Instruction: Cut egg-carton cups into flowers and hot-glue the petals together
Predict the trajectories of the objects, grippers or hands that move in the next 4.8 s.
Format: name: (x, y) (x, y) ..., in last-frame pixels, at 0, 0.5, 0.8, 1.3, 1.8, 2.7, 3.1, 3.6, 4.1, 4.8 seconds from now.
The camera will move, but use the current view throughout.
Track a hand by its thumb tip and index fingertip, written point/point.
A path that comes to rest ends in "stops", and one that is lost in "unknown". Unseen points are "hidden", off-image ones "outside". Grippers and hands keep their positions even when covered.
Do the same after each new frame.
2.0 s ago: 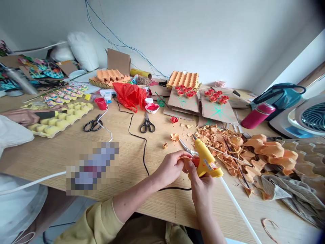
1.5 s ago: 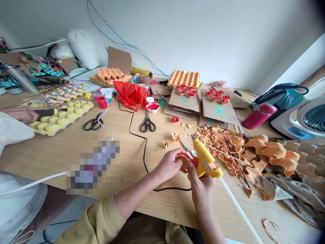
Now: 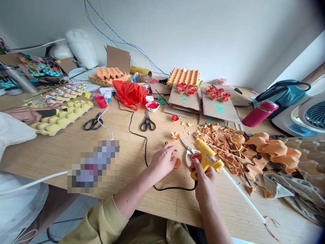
yellow hot glue gun: (207, 157) (213, 156) (212, 156) (209, 157) (201, 165) (209, 159) (225, 160) (236, 165) (222, 162) (205, 164)
small rolled orange petal bud: (166, 143) (165, 144) (166, 140) (175, 142) (175, 141) (188, 158) (202, 157) (212, 160) (201, 160) (177, 140)
left hand: (175, 157)/(177, 153) (166, 146)/(169, 137) (166, 142)/(169, 138) (174, 142)/(175, 139) (174, 142)/(175, 138) (192, 164)/(191, 158) (170, 141)/(173, 137) (178, 134)/(180, 133) (197, 158)/(199, 148) (180, 143)/(179, 139)
right hand: (196, 159)/(193, 157) (205, 161)/(199, 159) (207, 161)/(202, 158) (201, 165)/(198, 159) (194, 173)/(189, 168) (190, 163)/(193, 158) (206, 160)/(209, 160) (216, 163)/(218, 162) (205, 163)/(205, 160) (196, 170)/(190, 165)

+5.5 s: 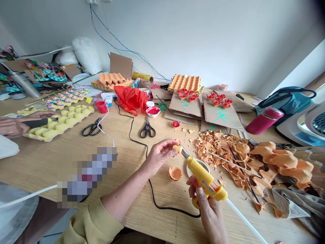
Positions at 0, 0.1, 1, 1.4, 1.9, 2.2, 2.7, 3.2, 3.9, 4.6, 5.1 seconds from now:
yellow hot glue gun: (205, 180) (204, 180) (204, 181) (203, 181) (204, 180) (205, 181) (205, 180) (207, 180) (205, 180) (204, 180) (212, 179)
right hand: (196, 187)/(188, 183) (195, 187)/(188, 185) (195, 187)/(190, 189) (195, 187)/(189, 189) (195, 186)/(189, 187) (195, 186)/(189, 189) (195, 186)/(190, 190) (197, 185)/(192, 190) (196, 185)/(191, 187) (195, 185)/(192, 186) (210, 185)/(196, 188)

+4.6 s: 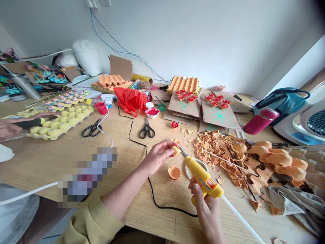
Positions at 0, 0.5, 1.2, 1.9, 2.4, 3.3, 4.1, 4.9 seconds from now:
yellow hot glue gun: (202, 178) (209, 176) (207, 165) (203, 163) (193, 160) (187, 157) stops
small rolled orange petal bud: (176, 150) (173, 145) (145, 126) (155, 128) (166, 138) (177, 152) (179, 155) (208, 154)
left hand: (176, 150)/(178, 146) (174, 147)/(172, 142) (146, 127)/(142, 126) (152, 130)/(150, 127) (166, 141)/(165, 135) (178, 157)/(181, 147) (181, 161)/(183, 151) (153, 132)/(155, 134)
right hand: (193, 183)/(190, 185) (207, 183)/(193, 186) (205, 172)/(202, 171) (199, 170)/(201, 171) (194, 167)/(200, 170) (192, 155)/(191, 153) (182, 159)/(179, 154) (215, 155)/(210, 149)

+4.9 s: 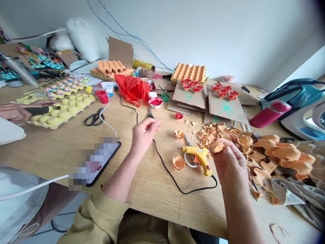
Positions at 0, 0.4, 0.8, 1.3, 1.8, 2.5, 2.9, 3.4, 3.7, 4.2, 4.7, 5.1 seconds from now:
small rolled orange petal bud: (216, 146) (204, 151) (191, 157) (180, 163) stops
left hand: (158, 122)/(161, 125) (153, 128)/(155, 131) (179, 175)/(179, 156) (179, 172)/(183, 160) (179, 171)/(183, 161) (179, 171)/(182, 162) (179, 171)/(182, 162) (180, 171)/(183, 161) (179, 172)/(183, 162) (177, 171)/(183, 162) (180, 172)/(188, 157) (174, 169)/(185, 162)
right hand: (224, 147)/(219, 141) (209, 153)/(207, 148) (194, 158)/(192, 154) (184, 164)/(181, 160) (181, 165)/(178, 161) (181, 165)/(177, 161) (181, 166)/(177, 162) (183, 165)/(179, 158) (181, 165)/(176, 163) (177, 165)/(174, 166) (194, 155)/(190, 154) (186, 162)/(182, 162)

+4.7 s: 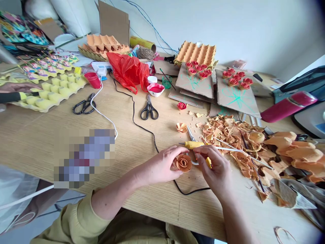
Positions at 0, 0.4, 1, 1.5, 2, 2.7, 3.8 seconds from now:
orange egg-carton cup (outer petals): (183, 163) (181, 163) (178, 161) (177, 160) (179, 162) (177, 161) (179, 164)
small rolled orange petal bud: (184, 163) (181, 163) (178, 161) (178, 160) (180, 162) (177, 161) (179, 163)
left hand: (181, 171)/(191, 155) (174, 167)/(187, 159) (179, 169)/(182, 158) (178, 170)/(182, 159) (178, 171)/(183, 157) (179, 172)/(182, 161) (179, 160)/(177, 151)
right hand: (198, 154)/(194, 152) (189, 160)/(183, 161) (182, 164)/(176, 161) (182, 165)/(176, 163) (189, 159)/(184, 157) (179, 166)/(176, 164) (191, 159)/(189, 154)

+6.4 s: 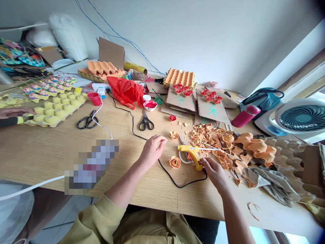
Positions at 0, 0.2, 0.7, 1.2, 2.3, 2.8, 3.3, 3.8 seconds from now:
yellow hot glue gun: (192, 152) (192, 152) (192, 152) (192, 152) (197, 145) (149, 108) (148, 120) (149, 120)
left hand: (165, 140)/(167, 143) (164, 139)/(166, 142) (165, 141)/(167, 144) (164, 140)/(166, 142) (175, 161)/(174, 151) (146, 150)/(145, 158) (143, 147)/(140, 153) (148, 152)/(148, 154)
right hand: (201, 157)/(200, 165) (198, 159)/(198, 168) (198, 161)/(199, 171) (197, 162)/(198, 171) (201, 158)/(199, 157) (152, 117)/(154, 116) (146, 123)/(149, 120) (164, 125)/(163, 127)

